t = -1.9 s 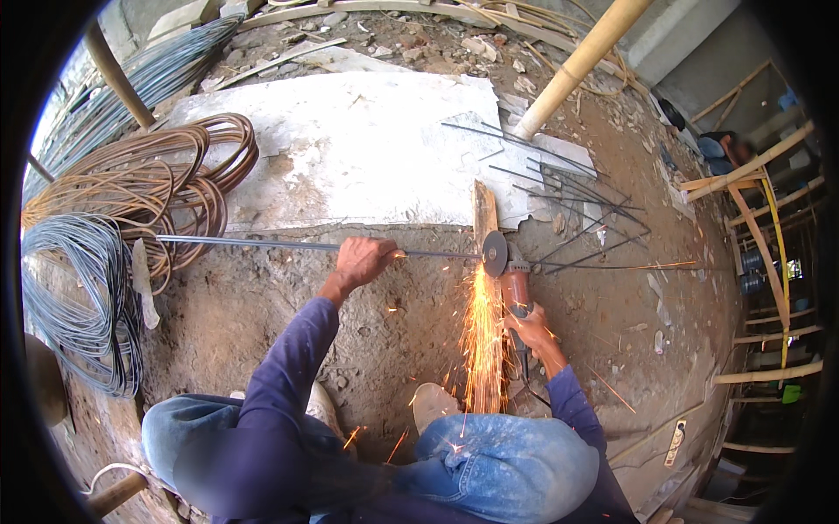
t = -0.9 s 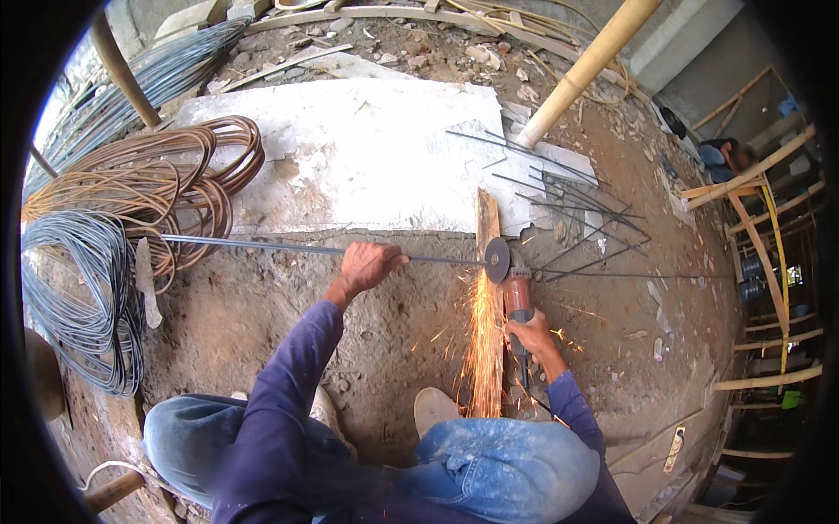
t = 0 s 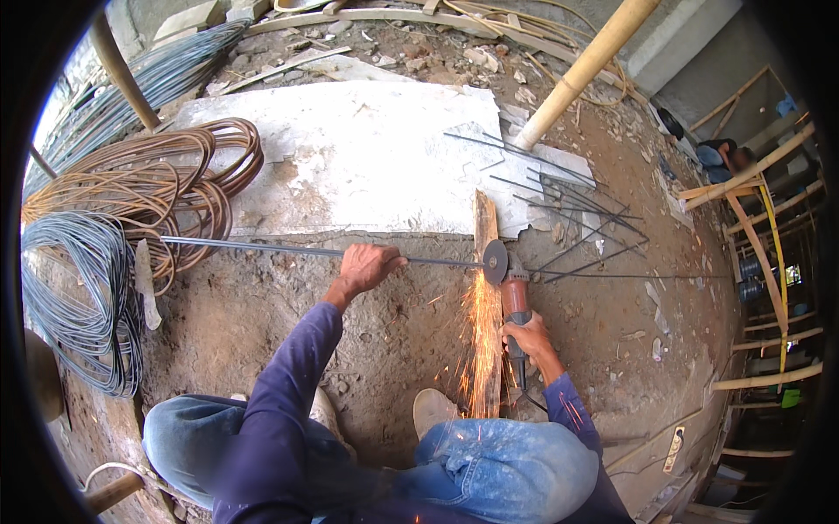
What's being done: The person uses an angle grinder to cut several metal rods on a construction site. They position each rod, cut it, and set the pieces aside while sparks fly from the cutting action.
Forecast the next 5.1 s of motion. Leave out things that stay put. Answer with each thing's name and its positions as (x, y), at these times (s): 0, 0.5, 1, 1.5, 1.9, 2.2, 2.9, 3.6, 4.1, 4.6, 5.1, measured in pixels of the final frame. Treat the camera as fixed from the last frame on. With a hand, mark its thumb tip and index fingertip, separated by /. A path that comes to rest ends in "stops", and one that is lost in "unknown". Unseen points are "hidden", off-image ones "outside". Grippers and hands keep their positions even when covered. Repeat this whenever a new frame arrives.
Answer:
red angle grinder: (513, 291) (512, 290) (512, 291) (520, 289) (549, 314) (564, 324) (639, 382) (655, 427) (663, 438) (652, 446) (632, 457)
long steel rod: (443, 262) (443, 262) (444, 262) (444, 260) (457, 261) (463, 257) (483, 232) (568, 263) (633, 171) (584, 301) (584, 301)
short steel rod: (312, 250) (313, 250) (313, 250) (317, 250) (321, 254) (328, 252) (342, 267) stops
short steel rod: hidden hidden hidden hidden hidden hidden hidden hidden hidden (380, 155) (559, 211)
left hand: (406, 262)/(391, 262) (405, 262)/(390, 262) (404, 261)/(391, 261) (404, 259)/(388, 259) (398, 262)/(382, 261) (398, 260)/(377, 258) (455, 238)/(402, 244) (538, 295)/(490, 307) (597, 217)/(535, 236) (462, 273)/(436, 247) (507, 279)/(507, 267)
right hand: (503, 328)/(509, 317) (504, 329)/(510, 318) (502, 329)/(508, 319) (506, 328)/(512, 321) (528, 348)/(533, 341) (541, 358)/(545, 352) (607, 406)/(606, 397) (624, 440)/(629, 425) (630, 449)/(630, 440) (619, 456)/(615, 452) (601, 472)/(601, 461)

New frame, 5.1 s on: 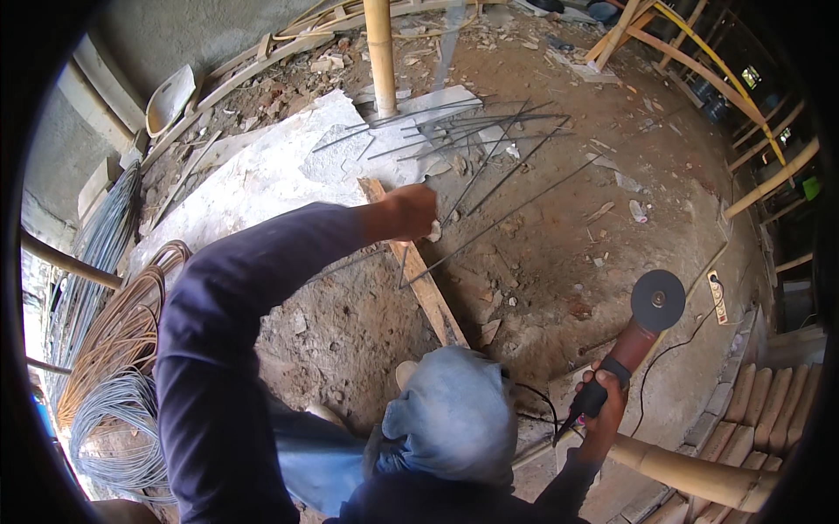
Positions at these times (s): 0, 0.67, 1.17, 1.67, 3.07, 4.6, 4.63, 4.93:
red angle grinder: (634, 342) (623, 326) (622, 335) (600, 324) (603, 352) (596, 313) (596, 313) (589, 312)
long steel rod: (505, 216) (505, 216) (505, 216) (505, 216) (505, 216) (438, 240) stops
short steel rod: (328, 272) (328, 272) (328, 272) (273, 293) (469, 219) (384, 263) stops
short steel rod: (430, 151) (271, 241) (353, 166) hidden (412, 171) stops
left hand: (407, 238)/(402, 228) (318, 247)/(298, 248) (458, 165)/(460, 148) (303, 297)/(292, 285) (494, 219)/(492, 217) (452, 244)/(452, 243) stops
right hand: (604, 372)/(603, 360) (599, 353)/(597, 346) (593, 367)/(590, 359) (575, 363)/(576, 349) (573, 391)/(580, 375) (555, 348)/(560, 338) stops

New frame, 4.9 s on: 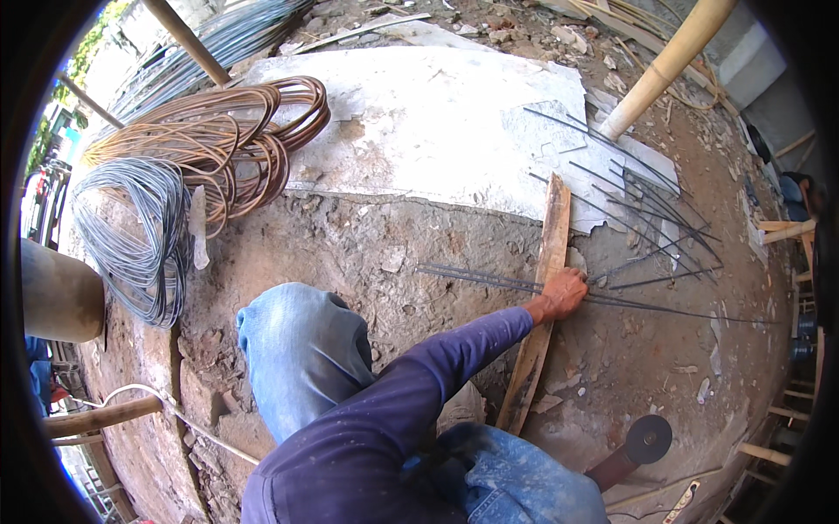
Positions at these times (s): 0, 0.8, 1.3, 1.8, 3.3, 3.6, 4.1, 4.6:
red angle grinder: (628, 456) (630, 454) (631, 452) (621, 459) (574, 365) (566, 346) (562, 338) (560, 338)
long steel rod: (590, 300) (592, 299) (592, 301) (588, 289) (553, 294) (539, 292) (535, 290) (532, 290)
short steel rod: (541, 287) (540, 289) (539, 290) (545, 284) (412, 271) (405, 268) (400, 269) (397, 268)
left hand: (576, 297)/(575, 295) (578, 303)/(573, 300) (583, 304)/(577, 298) (572, 295)/(562, 286) (349, 261)/(333, 262) (343, 259)/(329, 259) (347, 261)/(332, 261) (347, 264)/(339, 261)
right hand: (584, 456)/(588, 448) (584, 454)/(583, 447) (582, 458)/(580, 452) (579, 481)/(576, 473) (545, 400)/(561, 385) (542, 383)/(563, 366) (540, 376)/(558, 361) (539, 375)/(557, 361)

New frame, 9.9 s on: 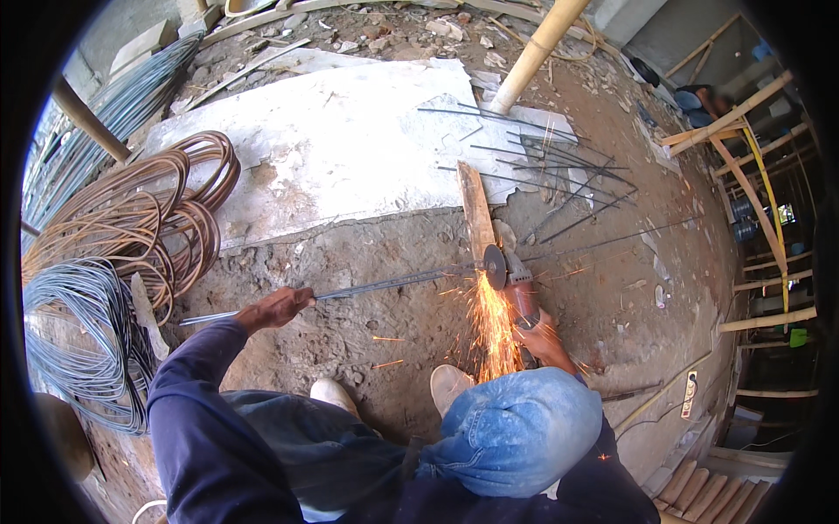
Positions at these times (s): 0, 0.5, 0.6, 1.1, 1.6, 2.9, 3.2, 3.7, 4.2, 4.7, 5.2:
red angle grinder: (519, 292) (518, 292) (519, 294) (517, 292) (517, 291) (591, 334) (614, 338) (647, 354) (646, 368) (655, 362) (642, 357)
long steel rod: (461, 269) (461, 269) (462, 268) (462, 268) (462, 268) (494, 259) (479, 262) (498, 232) (513, 255) (520, 191) (500, 225)
short steel rod: (328, 293) (327, 293) (327, 293) (328, 292) (327, 290) (351, 281) (348, 285) (362, 288) stops
left hand: (314, 301)/(306, 301) (313, 300)/(305, 300) (313, 299)/(306, 300) (314, 300)/(308, 299) (313, 299)/(307, 299) (341, 293)/(321, 302) (337, 297)/(312, 309) (352, 255)/(323, 268) (336, 241)/(318, 241) (364, 170)/(350, 164) (331, 240)/(323, 237)
right hand: (514, 331)/(521, 315) (515, 332)/(520, 318) (515, 333)/(523, 318) (514, 331)/(521, 318) (512, 329)/(521, 315) (567, 365)/(566, 360) (591, 363)/(587, 355) (618, 374)/(619, 358) (617, 387)/(617, 373) (626, 383)/(621, 374) (613, 380)/(615, 363)

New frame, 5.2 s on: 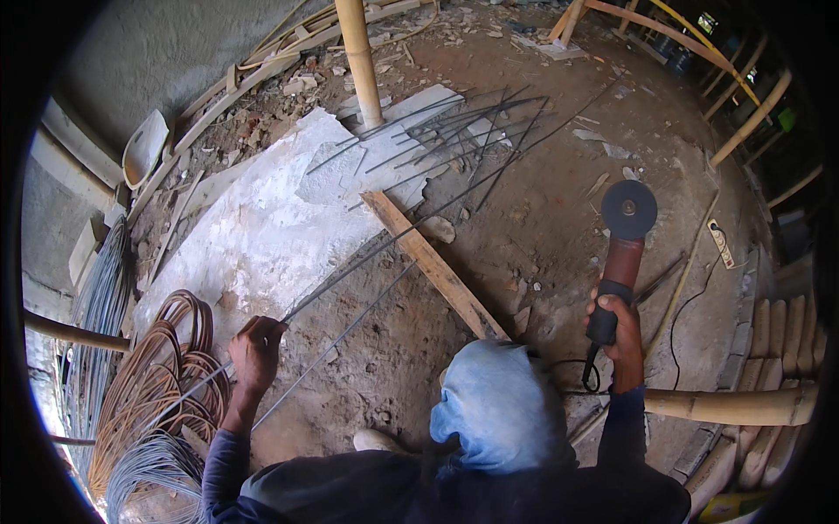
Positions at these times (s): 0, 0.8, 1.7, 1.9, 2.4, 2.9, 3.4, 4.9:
red angle grinder: (623, 257) (614, 266) (624, 258) (627, 258) (633, 266) (569, 276) (503, 289) (491, 282)
long steel rod: (406, 231) (426, 266) (397, 248) (396, 241) (431, 245) (436, 269) (441, 283) (439, 288)
left hand: (283, 328)/(277, 330) (322, 368)/(321, 363) (246, 320)/(229, 323) (246, 305)/(230, 307) (289, 293)/(280, 290) (338, 356)/(326, 366) (365, 362)/(356, 366) (369, 356)/(359, 366)
right hand: (603, 298)/(600, 278) (598, 305)/(592, 298) (606, 297)/(602, 275) (608, 298)/(603, 283) (614, 304)/(609, 290) (561, 322)/(562, 307) (512, 326)/(513, 308) (506, 317)/(507, 292)

